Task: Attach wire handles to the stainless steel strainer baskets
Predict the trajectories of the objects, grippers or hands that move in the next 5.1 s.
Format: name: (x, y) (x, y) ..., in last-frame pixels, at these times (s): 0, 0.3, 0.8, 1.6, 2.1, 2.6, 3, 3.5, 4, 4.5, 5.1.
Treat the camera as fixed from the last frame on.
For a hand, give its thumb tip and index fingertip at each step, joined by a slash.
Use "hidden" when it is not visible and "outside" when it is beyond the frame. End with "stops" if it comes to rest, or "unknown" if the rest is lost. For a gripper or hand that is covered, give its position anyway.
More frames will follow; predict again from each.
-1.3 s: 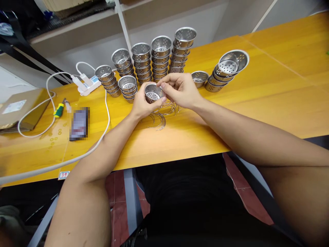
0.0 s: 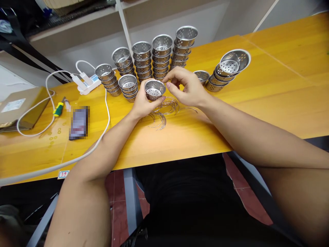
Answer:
perforated steel strainer basket: (155, 90) (153, 89) (155, 90) (193, 58) (198, 65) (203, 71) stops
perforated steel strainer basket: (128, 84) (128, 84) (128, 84) (128, 84) (128, 84) (128, 84) (128, 84) (130, 83) (130, 82) (135, 78) (150, 86)
left hand: (163, 101)/(154, 80) (163, 99)/(154, 77) (166, 100)/(156, 78) (165, 106)/(160, 83) (165, 106)/(164, 91) (163, 104)/(164, 93) (143, 83)/(125, 66) (140, 82)/(123, 70) (141, 81)/(125, 71) (150, 80)/(126, 62) (164, 94)/(143, 67)
right hand: (159, 90)/(162, 84) (159, 95)/(158, 88) (157, 103)/(153, 97) (188, 79)/(187, 48) unknown

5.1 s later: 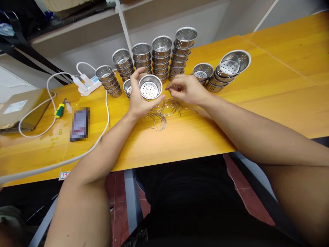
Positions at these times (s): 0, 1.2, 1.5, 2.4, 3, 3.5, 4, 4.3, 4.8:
perforated steel strainer basket: (150, 88) (154, 92) (153, 92) (156, 92) (157, 93) (158, 93) (157, 93) (157, 93) (154, 90)
curved wire handle: (166, 91) (169, 76) (166, 80) (161, 84) (160, 86) (161, 86) (162, 92) hidden hidden
left hand: (164, 95)/(143, 68) (167, 101)/(156, 83) (164, 102)/(153, 79) (167, 107)/(156, 81) (168, 107)/(157, 81) (168, 104)/(158, 83) (166, 105)/(160, 83) (166, 104)/(159, 84) (163, 99)/(154, 78)
right hand: (164, 92)/(164, 92) (167, 74)/(169, 77) (166, 82)/(167, 81) (158, 88)/(159, 87) (158, 89)/(158, 87) (156, 87)/(159, 86) (162, 99)/(165, 91) (158, 100)/(164, 94) (159, 93)/(160, 87)

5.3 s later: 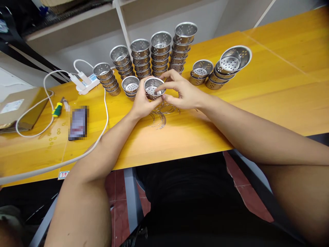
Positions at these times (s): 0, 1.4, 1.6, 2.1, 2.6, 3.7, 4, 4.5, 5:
perforated steel strainer basket: (154, 89) (205, 59) (205, 61) stops
left hand: (163, 99)/(154, 74) (164, 105)/(162, 85) (165, 104)/(163, 86) (148, 85)/(127, 71) (145, 86)/(127, 72) (146, 88)/(132, 79) (144, 90)/(132, 78) (149, 89)/(133, 79) (148, 89)/(132, 79)
right hand: (158, 101)/(155, 95) (203, 68)/(198, 54) (203, 71)/(198, 58) (192, 63)/(188, 47) (169, 111)/(164, 103) (163, 91)/(159, 85) (167, 78)/(164, 78) (158, 93)/(161, 92) (159, 103)/(156, 105)

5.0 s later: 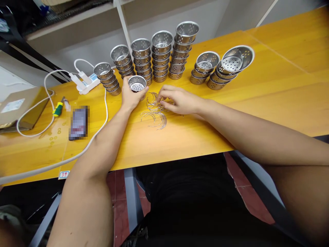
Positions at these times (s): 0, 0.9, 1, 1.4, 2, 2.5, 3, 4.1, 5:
perforated steel strainer basket: (137, 84) (136, 83) (136, 83) (137, 83) (138, 84) (136, 80) (135, 80) (147, 84) (147, 81)
curved wire handle: hidden hidden hidden hidden hidden hidden hidden (164, 103) (167, 78)
left hand: (149, 89)/(133, 78) (149, 85)/(135, 76) (149, 85)/(134, 76) (151, 87)/(135, 78) (151, 91)/(136, 79) (150, 85)/(132, 70) (148, 86)/(129, 72) (156, 97)/(142, 72) (158, 94)/(143, 70)
right hand: (160, 103)/(156, 105) (161, 104)/(157, 105) (162, 103)/(157, 104) (161, 104)/(157, 104) (161, 105)/(157, 105) (161, 108)/(153, 104) (161, 107)/(155, 103) (166, 103)/(164, 105) (165, 84)/(168, 81)

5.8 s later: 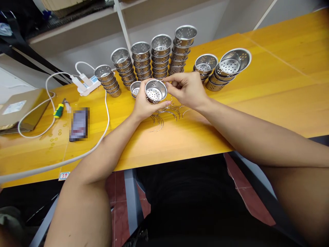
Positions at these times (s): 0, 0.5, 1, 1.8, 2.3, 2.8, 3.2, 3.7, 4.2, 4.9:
perforated steel strainer basket: (156, 92) (157, 92) (156, 92) (153, 90) (154, 90) (156, 91) (163, 94) (215, 47) (207, 57) (209, 55)
curved wire handle: (162, 82) (160, 83) (161, 90) hidden hidden hidden hidden hidden hidden hidden
left hand: (167, 108)/(154, 80) (167, 104)/(157, 82) (167, 102)/(159, 82) (164, 100)/(154, 80) (163, 100)/(153, 79) (164, 103)/(155, 78) (169, 107)/(158, 78) (156, 93)/(146, 77) (149, 90)/(143, 77) (149, 90)/(135, 78)
right hand: (158, 86)/(160, 85) (157, 84)/(156, 83) (157, 96)/(164, 93) (159, 99)/(160, 87) (163, 102)/(156, 95) (162, 109)/(152, 95) (158, 111)/(152, 84) (204, 68)/(208, 36) (201, 79)/(199, 47) (202, 80)/(203, 56)

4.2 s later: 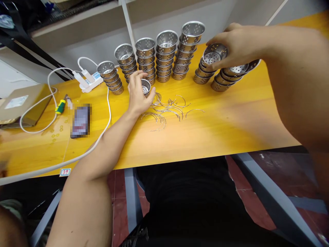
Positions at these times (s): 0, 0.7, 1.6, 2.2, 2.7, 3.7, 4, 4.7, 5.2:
perforated steel strainer basket: (145, 87) (143, 87) (143, 83) (152, 89) (149, 87) (150, 83) (152, 84) (155, 91) (158, 93)
curved wire handle: hidden hidden hidden hidden (167, 99) (167, 79) (168, 79) (168, 82) (167, 84)
left hand: (153, 88)/(146, 74) (152, 88)/(138, 75) (152, 88)/(135, 72) (163, 103)/(151, 79) (162, 95)/(148, 74) (156, 95)/(147, 72) (158, 96)/(148, 73) (166, 101)/(156, 80) (167, 103)/(159, 82)
right hand: (206, 78)/(206, 45) (207, 79)/(209, 54) (177, 114)/(172, 102) (166, 106)/(166, 108) (169, 102)/(169, 102) (168, 82)/(166, 80) (168, 81)/(167, 80) (167, 84)/(169, 83) (164, 90)/(170, 85)

